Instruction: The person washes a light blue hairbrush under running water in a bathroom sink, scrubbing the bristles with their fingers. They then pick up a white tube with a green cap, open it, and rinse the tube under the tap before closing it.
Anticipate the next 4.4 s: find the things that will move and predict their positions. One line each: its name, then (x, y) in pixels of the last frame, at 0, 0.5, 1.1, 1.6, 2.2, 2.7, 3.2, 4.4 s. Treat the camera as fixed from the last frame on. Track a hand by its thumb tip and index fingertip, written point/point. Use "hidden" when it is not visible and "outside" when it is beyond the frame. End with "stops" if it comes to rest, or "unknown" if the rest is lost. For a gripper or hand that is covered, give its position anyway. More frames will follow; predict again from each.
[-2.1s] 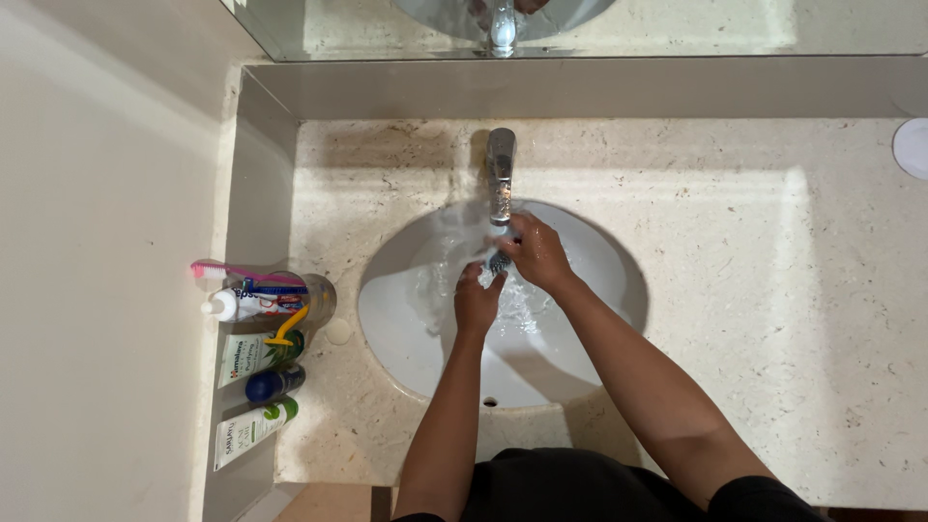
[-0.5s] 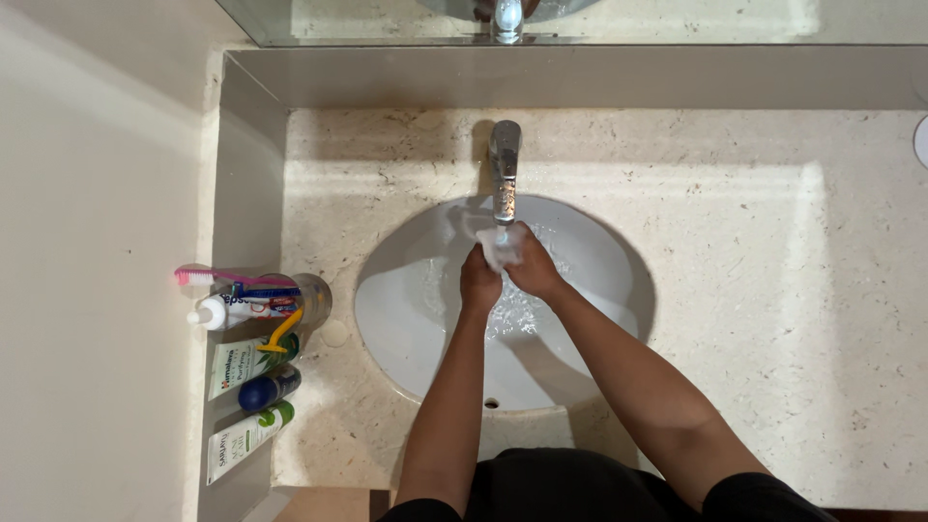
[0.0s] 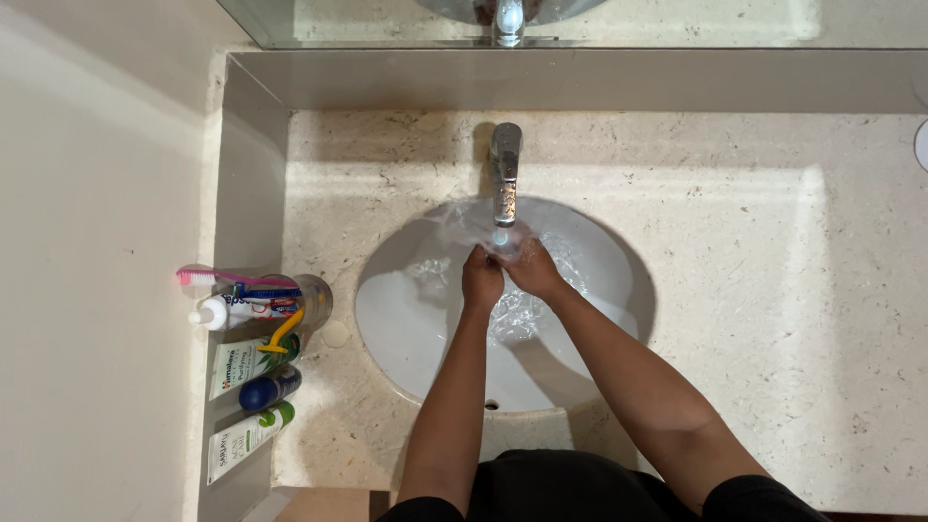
light blue hairbrush: (499, 246) (496, 281) (466, 253) (481, 259) (500, 291) (493, 274) (509, 255) (494, 283)
left hand: (494, 259)/(494, 248) (499, 272)/(493, 260) (463, 259)/(457, 245) (485, 261)/(479, 245) (495, 251)/(493, 230) (474, 258)/(488, 263) (506, 260)/(490, 246) (505, 236)/(494, 215)
right hand: (490, 252)/(494, 243) (494, 260)/(491, 259) (498, 272)/(500, 268) (503, 271)/(502, 268) (477, 228)/(485, 237) (482, 230)/(483, 238) (513, 234)/(500, 245) (489, 264)/(485, 264)

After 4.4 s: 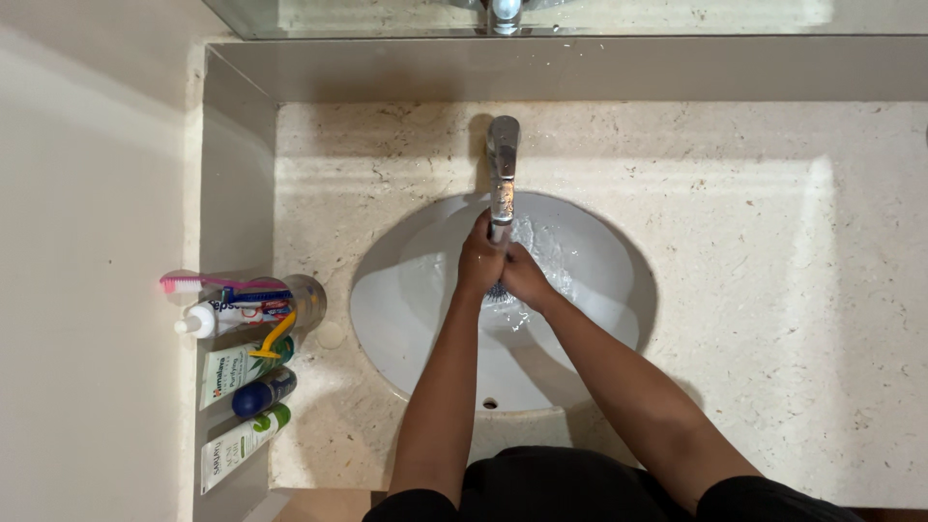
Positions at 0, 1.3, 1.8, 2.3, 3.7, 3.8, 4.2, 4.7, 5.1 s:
light blue hairbrush: (496, 278) (494, 283) (497, 259) (479, 263) (477, 285) (482, 293) (494, 322) (501, 325) (498, 316)
grey pointed brush handle cap: hidden hidden hidden hidden (522, 296) (527, 309) (546, 350) (567, 362) (573, 353)
left hand: (507, 231)/(496, 208) (492, 225)/(492, 234) (490, 220)/(500, 221) (476, 217)/(468, 219) (494, 297)/(495, 283) (499, 304)/(499, 288) (517, 336)/(518, 323) (517, 341)/(519, 332) (516, 331)/(515, 320)
right hand: (491, 259)/(486, 259) (486, 265)/(481, 265) (499, 225)/(486, 244) (481, 237)/(490, 246) (518, 310)/(522, 286) (519, 321)/(522, 297) (542, 360)/(543, 335) (558, 368)/(564, 344) (562, 362)/(571, 340)

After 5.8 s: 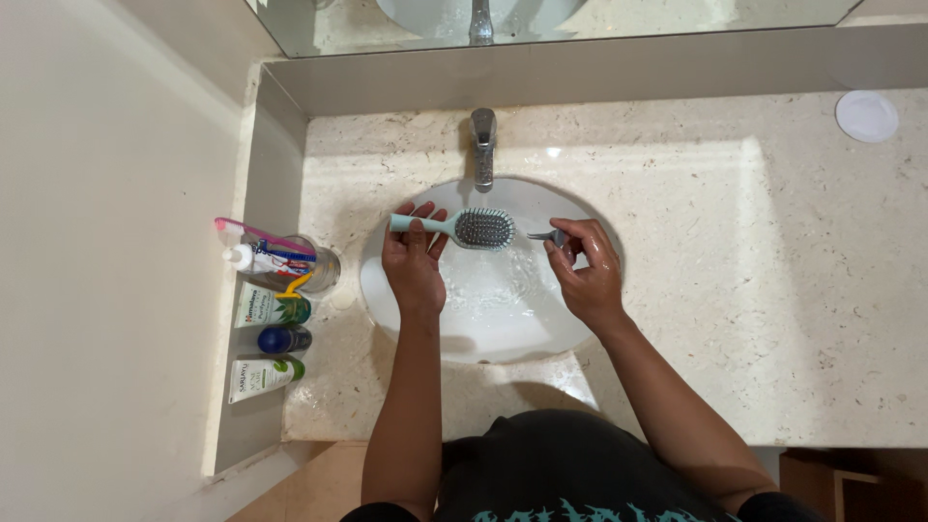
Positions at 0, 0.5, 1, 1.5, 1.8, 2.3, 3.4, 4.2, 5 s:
light blue hairbrush: (455, 226) (482, 230) (554, 172) (535, 203) (513, 209) (481, 224) (477, 278) stops
grey pointed brush handle cap: (552, 236) (554, 244) (574, 247) hidden hidden hidden hidden hidden hidden
left hand: (414, 220)/(413, 206) (501, 251)/(497, 229) (572, 210)/(578, 193) (495, 200)/(489, 187) (472, 207)/(470, 198) (490, 227)/(472, 211) (489, 265)/(473, 272) (496, 270)/(490, 274) (494, 277)/(493, 268)
right hand: (547, 245)/(552, 223) (549, 247)/(550, 236) (570, 247)/(569, 244) (608, 199)/(567, 213) (557, 200)/(544, 205) (519, 208)/(512, 227) (501, 257)/(510, 278) (507, 264)/(515, 287) (497, 283)/(511, 282)

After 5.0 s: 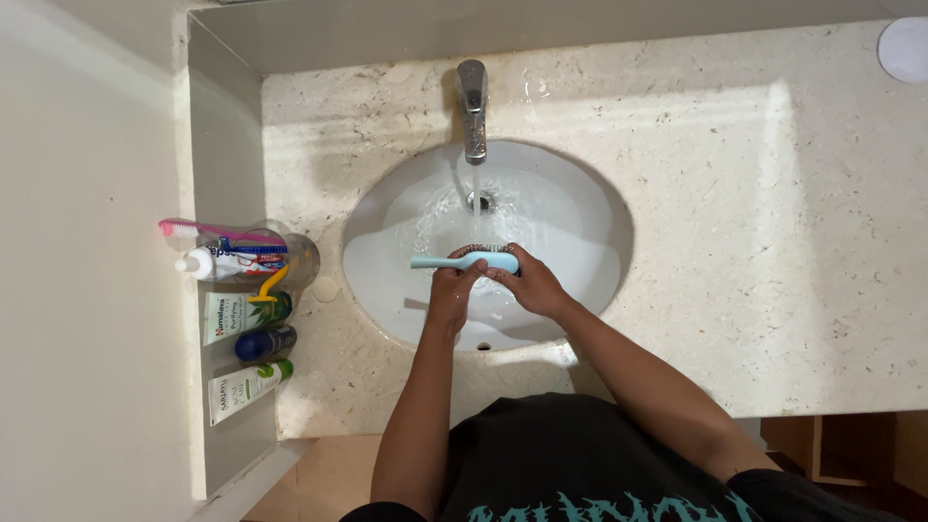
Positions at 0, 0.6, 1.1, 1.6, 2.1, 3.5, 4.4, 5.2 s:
light blue hairbrush: (468, 262) (468, 247) (466, 239) (462, 240) (460, 234) (494, 265) (511, 262) (510, 237)
left hand: (483, 262)/(481, 250) (477, 240)/(481, 239) (477, 228)/(484, 228) (479, 228)/(486, 229) (473, 228)/(477, 225) (485, 269)/(483, 226) (495, 234)/(497, 236) (490, 209)/(495, 213)
right hand: (487, 272)/(501, 267) (490, 232)/(492, 250) (487, 220)/(491, 244) (487, 223)/(491, 244) (484, 223)/(490, 239) (492, 279)/(493, 266) (494, 261)/(500, 272) (491, 226)/(502, 248)

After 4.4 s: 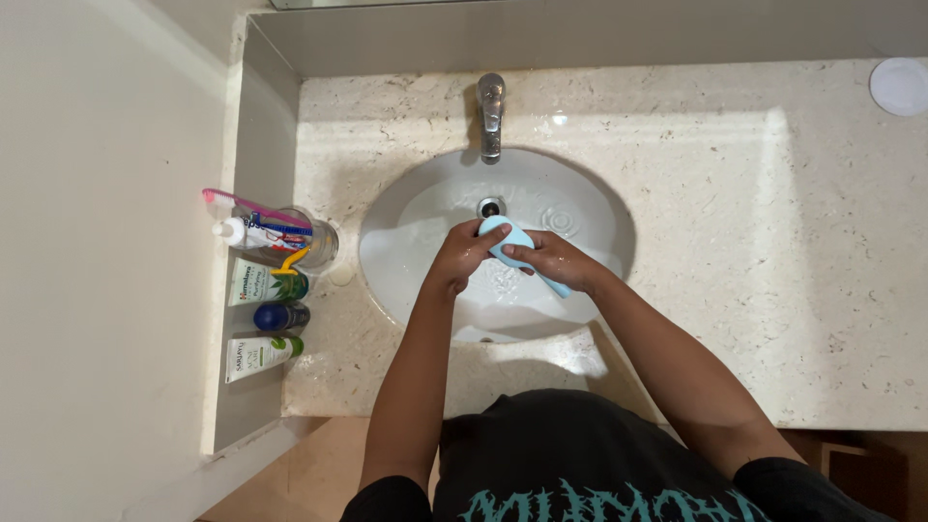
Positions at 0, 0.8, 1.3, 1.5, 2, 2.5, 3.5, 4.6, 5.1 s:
light blue hairbrush: (519, 254) (519, 232) (519, 226) (512, 228) (519, 231) (521, 216) (524, 213) (492, 228) (503, 232)
left hand: (505, 226)/(507, 230) (502, 205)/(507, 211) (501, 210)/(502, 205) (505, 226)/(498, 200) (496, 226)/(501, 200) (506, 214)/(503, 195) (498, 226)/(504, 192) (461, 219)/(454, 211) (483, 223)/(472, 220)
right hand: (503, 250)/(509, 263) (502, 219)/(511, 243) (503, 239)/(511, 231) (510, 251)/(511, 202) (515, 255)/(516, 231) (514, 235)/(521, 223) (532, 236)/(525, 196) (594, 210)/(573, 208) (568, 220)/(564, 193)

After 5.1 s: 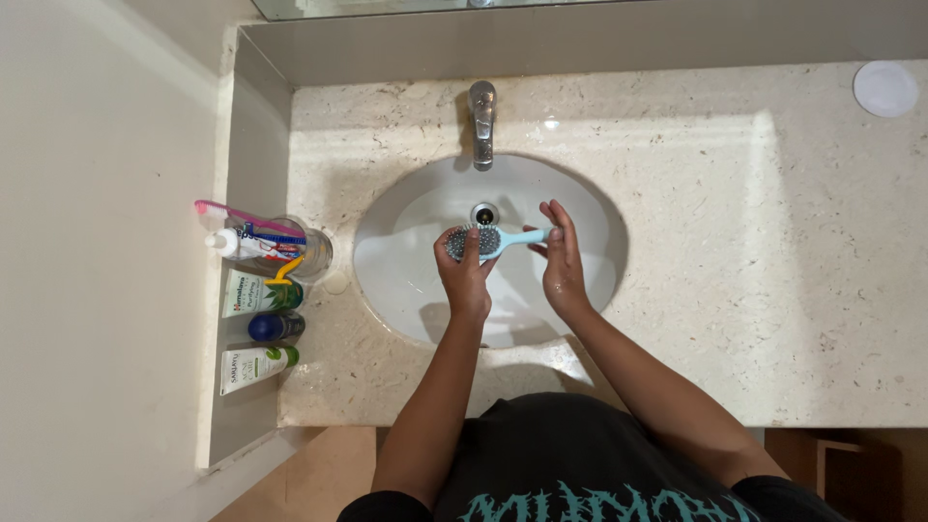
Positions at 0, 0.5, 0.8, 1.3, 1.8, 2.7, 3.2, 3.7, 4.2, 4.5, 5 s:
light blue hairbrush: (493, 241) (501, 246) (503, 246) (531, 264) (507, 251) (505, 240) (473, 265) (467, 313) (642, 297) (701, 316) (697, 302)
grey pointed brush handle cap: hidden (562, 239) (564, 239) (565, 255) (566, 272) hidden hidden hidden hidden hidden hidden
left hand: (473, 232)/(461, 230) (473, 236)/(463, 234) (475, 237)/(465, 235) (501, 244)/(514, 250) (479, 226)/(474, 221) (484, 222)/(471, 209) (478, 267)/(444, 217) (442, 357)/(415, 308) (549, 318)/(543, 287) (641, 329)/(646, 296) (586, 332)/(595, 298)
right hand: (557, 228)/(552, 202) (550, 238)/(555, 212) (552, 239)/(558, 212) (549, 270)/(553, 239) (553, 285)/(551, 244) (566, 247)/(534, 257) (502, 300)/(497, 286) (463, 342)/(464, 332) (617, 307)/(619, 303) (676, 317)/(677, 309) (669, 339)/(694, 320)

